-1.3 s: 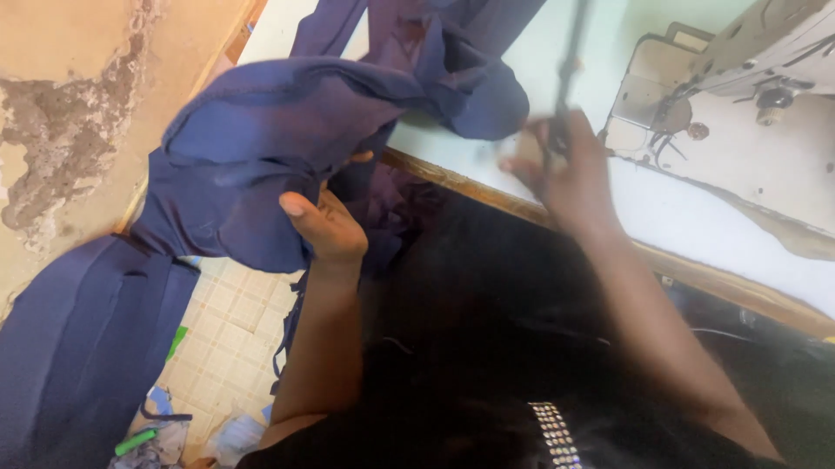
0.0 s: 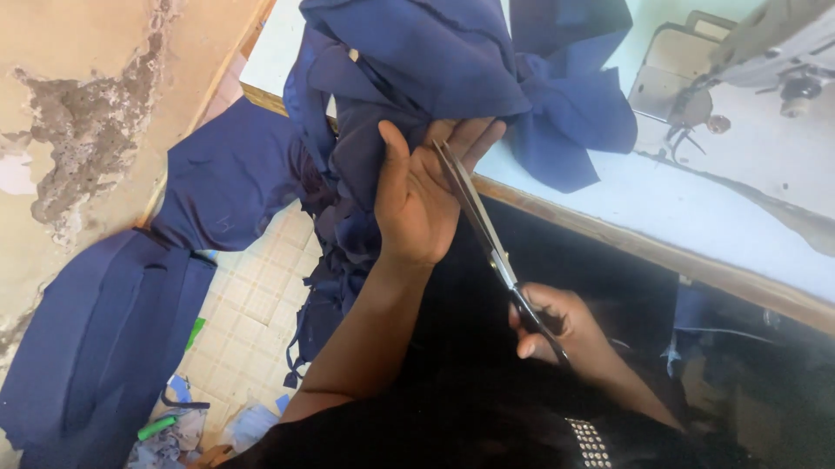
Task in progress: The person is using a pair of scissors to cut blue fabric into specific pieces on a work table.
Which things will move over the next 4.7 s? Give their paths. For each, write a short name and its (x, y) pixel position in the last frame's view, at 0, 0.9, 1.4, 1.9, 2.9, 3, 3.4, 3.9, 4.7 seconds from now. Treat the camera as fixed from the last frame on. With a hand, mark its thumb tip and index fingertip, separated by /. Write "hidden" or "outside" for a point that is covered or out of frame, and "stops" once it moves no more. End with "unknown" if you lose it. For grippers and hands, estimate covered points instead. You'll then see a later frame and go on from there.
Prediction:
black-handled metal scissors: (500, 262) (509, 249) (504, 257) (471, 269) (510, 247) (503, 246) (492, 244) (498, 250) (507, 243)
navy blue fabric garment: (424, 78) (426, 84) (431, 87) (446, 127) (386, 61) (365, 83) (408, 83) (434, 83) (432, 83)
left hand: (383, 132)/(469, 115) (405, 153)/(485, 123) (397, 156)/(478, 119) (488, 148)/(478, 148) (331, 89)/(361, 78) (331, 103)/(352, 86) (377, 127)/(440, 96) (396, 135)/(487, 93) (402, 144)/(475, 88)
right hand: (515, 350)/(519, 330) (508, 326)/(521, 317) (526, 335)/(507, 313) (483, 338)/(508, 320) (514, 323)/(539, 324) (510, 319)/(527, 318) (505, 325)/(508, 319) (498, 321)/(518, 318) (500, 310)/(517, 315)

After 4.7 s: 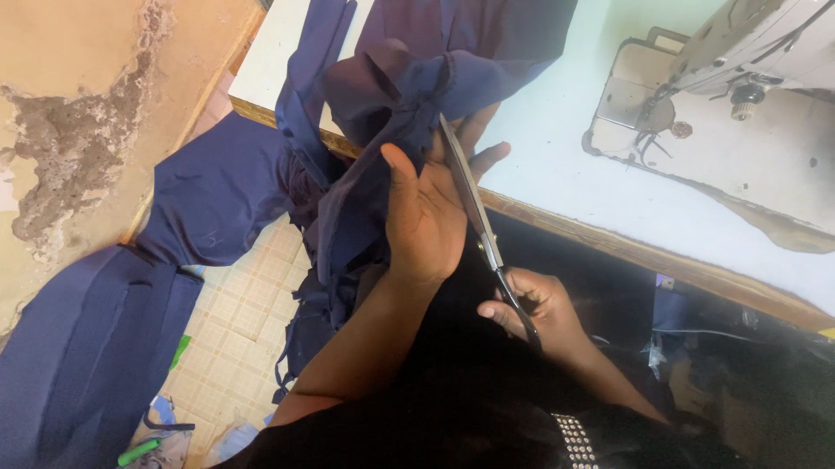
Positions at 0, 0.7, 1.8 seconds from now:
black-handled metal scissors: (489, 245) (447, 265) (557, 248)
navy blue fabric garment: (411, 91) (383, 102) (436, 106)
left hand: (385, 149)/(452, 96) (431, 143)/(387, 116) (485, 113)/(518, 109)
right hand: (484, 310)/(502, 315) (462, 322)/(492, 315) (543, 308)/(565, 325)

